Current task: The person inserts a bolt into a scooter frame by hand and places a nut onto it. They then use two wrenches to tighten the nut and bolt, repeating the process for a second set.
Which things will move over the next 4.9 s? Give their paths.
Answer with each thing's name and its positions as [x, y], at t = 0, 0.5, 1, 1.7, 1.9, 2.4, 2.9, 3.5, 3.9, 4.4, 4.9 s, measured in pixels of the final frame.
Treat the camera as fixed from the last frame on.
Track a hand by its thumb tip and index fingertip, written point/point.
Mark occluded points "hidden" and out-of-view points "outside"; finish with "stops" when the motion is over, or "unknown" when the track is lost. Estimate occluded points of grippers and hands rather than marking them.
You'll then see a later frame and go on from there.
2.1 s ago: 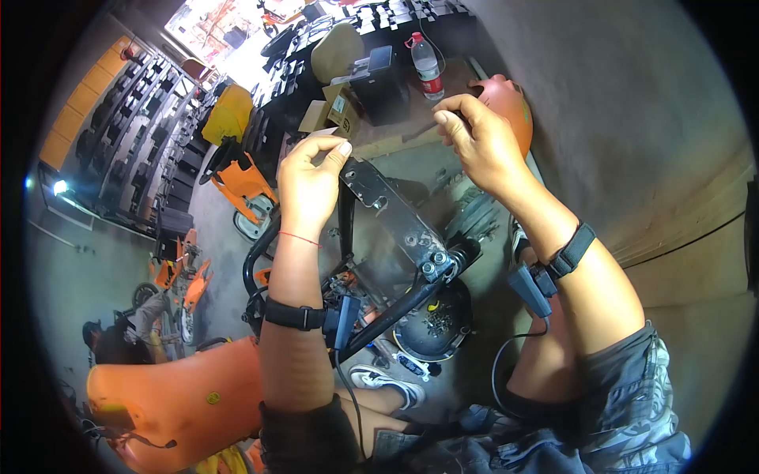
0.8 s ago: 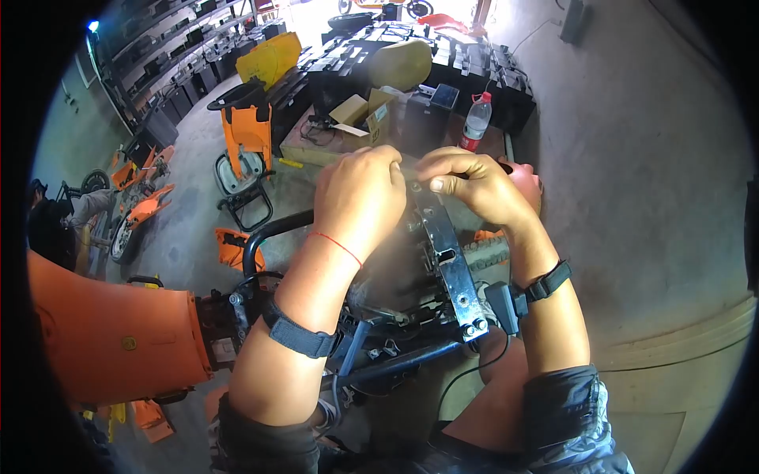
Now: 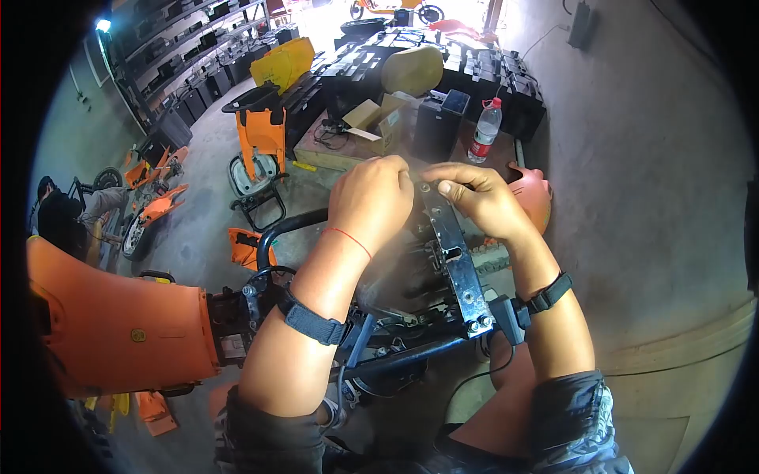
metal ring wrench: [425, 178] [430, 179] [430, 181] [474, 169] [472, 160] [467, 165] [456, 159] [464, 161] [475, 188] [445, 198] [438, 200]
left hand: [403, 175]/[400, 173] [404, 176]/[402, 175] [399, 177]/[396, 174] [422, 181]/[431, 164] [429, 186]/[433, 167] [435, 190]/[438, 174] [433, 187]/[433, 175] [417, 197]/[433, 173] [419, 196]/[432, 172] [418, 193]/[436, 174] [419, 197]/[441, 171]
right hand: [433, 192]/[426, 178] [435, 189]/[432, 178] [435, 187]/[438, 177] [535, 124]/[527, 116] [506, 122]/[500, 106] [492, 126]/[484, 119] [477, 121]/[477, 113] [484, 137]/[483, 127] [500, 204]/[503, 194] [422, 244]/[439, 208] [390, 265]/[410, 235]

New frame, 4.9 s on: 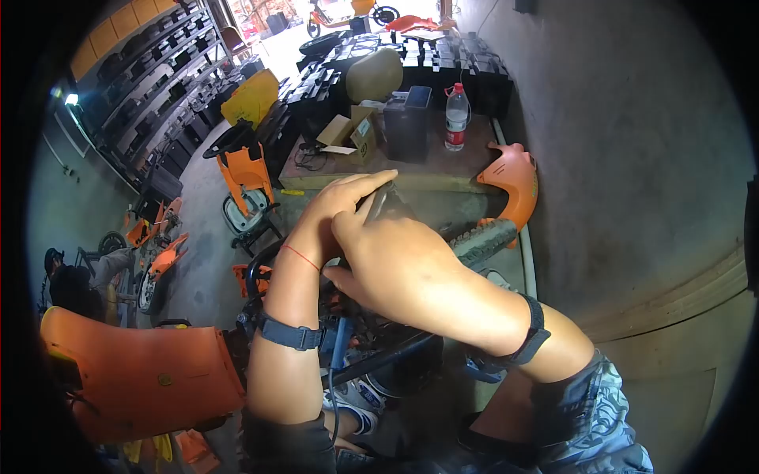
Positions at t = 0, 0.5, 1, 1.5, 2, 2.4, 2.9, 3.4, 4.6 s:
metal ring wrench: [378, 204] [353, 195] [322, 180] [331, 178] [342, 172] [351, 177] [355, 177] [359, 174] [361, 193]
left hand: [374, 203]/[390, 173] [354, 175]/[361, 158] [333, 157]/[334, 151] [341, 157]/[340, 151] [346, 159]/[342, 156] [343, 170]/[348, 158] [353, 167]/[348, 160] [345, 170]/[347, 161] [355, 184]/[354, 182]
right hand: [346, 273]/[359, 242] [340, 231]/[343, 182] [384, 192]/[377, 183] [382, 192]/[386, 187] stops

